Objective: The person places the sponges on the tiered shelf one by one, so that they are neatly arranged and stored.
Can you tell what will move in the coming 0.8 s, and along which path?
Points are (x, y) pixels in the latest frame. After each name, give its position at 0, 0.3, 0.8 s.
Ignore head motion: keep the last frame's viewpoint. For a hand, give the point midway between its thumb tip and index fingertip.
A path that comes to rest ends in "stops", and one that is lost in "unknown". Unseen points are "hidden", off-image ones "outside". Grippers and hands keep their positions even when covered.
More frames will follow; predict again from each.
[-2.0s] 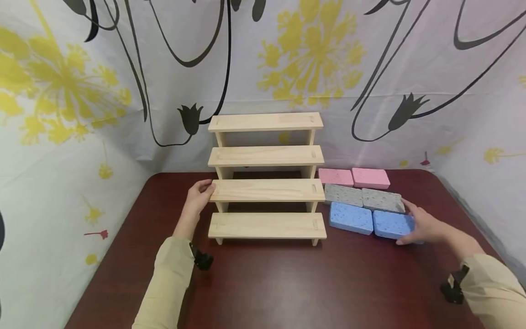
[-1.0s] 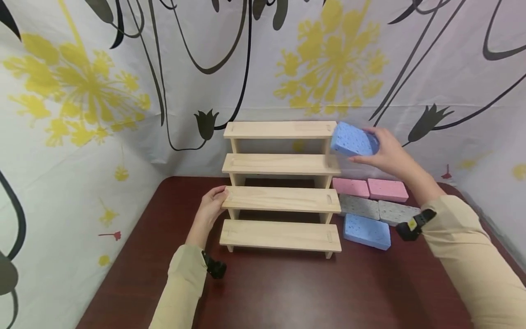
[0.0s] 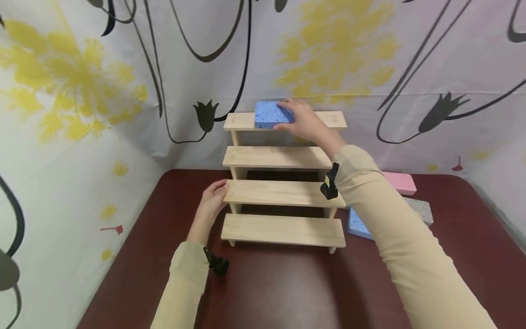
blue sponge: (275, 114) (265, 113) (259, 115)
right hand: (281, 115) (270, 113) (264, 115)

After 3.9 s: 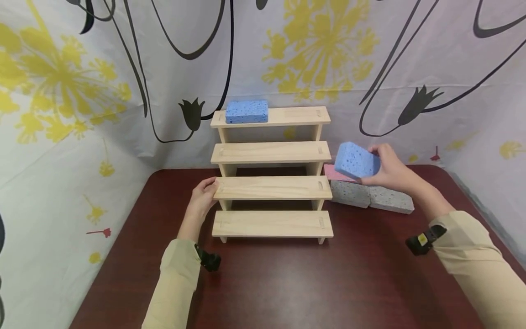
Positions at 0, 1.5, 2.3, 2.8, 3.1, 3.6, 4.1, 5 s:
blue sponge: (358, 162) (294, 112) stops
gray sponge: (391, 200) (391, 200) (391, 200) (391, 200) (392, 206) (394, 210) (370, 188) (293, 157)
right hand: (370, 166) (302, 112) (367, 156) (389, 201) (394, 205) (398, 206) (373, 185) (302, 154)

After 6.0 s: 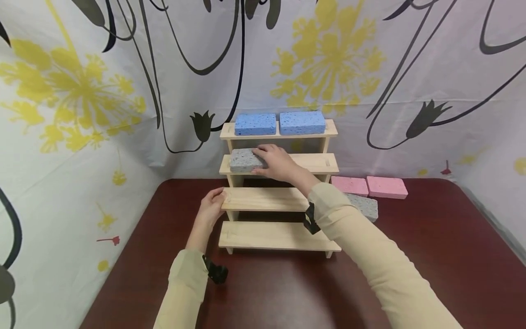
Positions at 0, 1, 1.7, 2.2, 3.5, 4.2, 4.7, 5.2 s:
gray sponge: (362, 207) (362, 207) (358, 212) (368, 216) (336, 159) (300, 160) stops
right hand: (257, 160) (365, 190) (370, 216) (381, 218) (350, 160) (311, 159) (357, 159) (386, 191)

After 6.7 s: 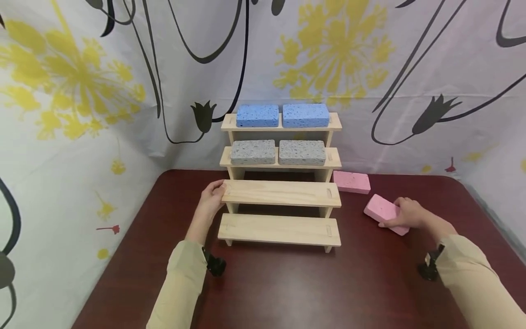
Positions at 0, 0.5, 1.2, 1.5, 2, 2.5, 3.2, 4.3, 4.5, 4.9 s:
pink sponge: (386, 215) (381, 207) (314, 198) (284, 192) (252, 188) stops
pink sponge: (351, 182) (351, 182) (351, 182) (351, 182) (351, 182) (351, 182) (351, 182) (349, 184) (352, 190) (363, 207)
right hand: (393, 215) (385, 211) (318, 200) (290, 191) (257, 187) (259, 189) (345, 179) (356, 185) (359, 194) (371, 211)

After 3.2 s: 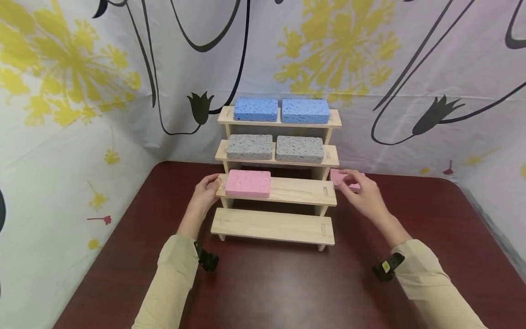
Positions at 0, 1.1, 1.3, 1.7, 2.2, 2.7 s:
pink sponge: (348, 180) (347, 183) (350, 189) (359, 207) (371, 205) hidden
right hand: (343, 178) (353, 184) (356, 193) (367, 211) (378, 210) unknown

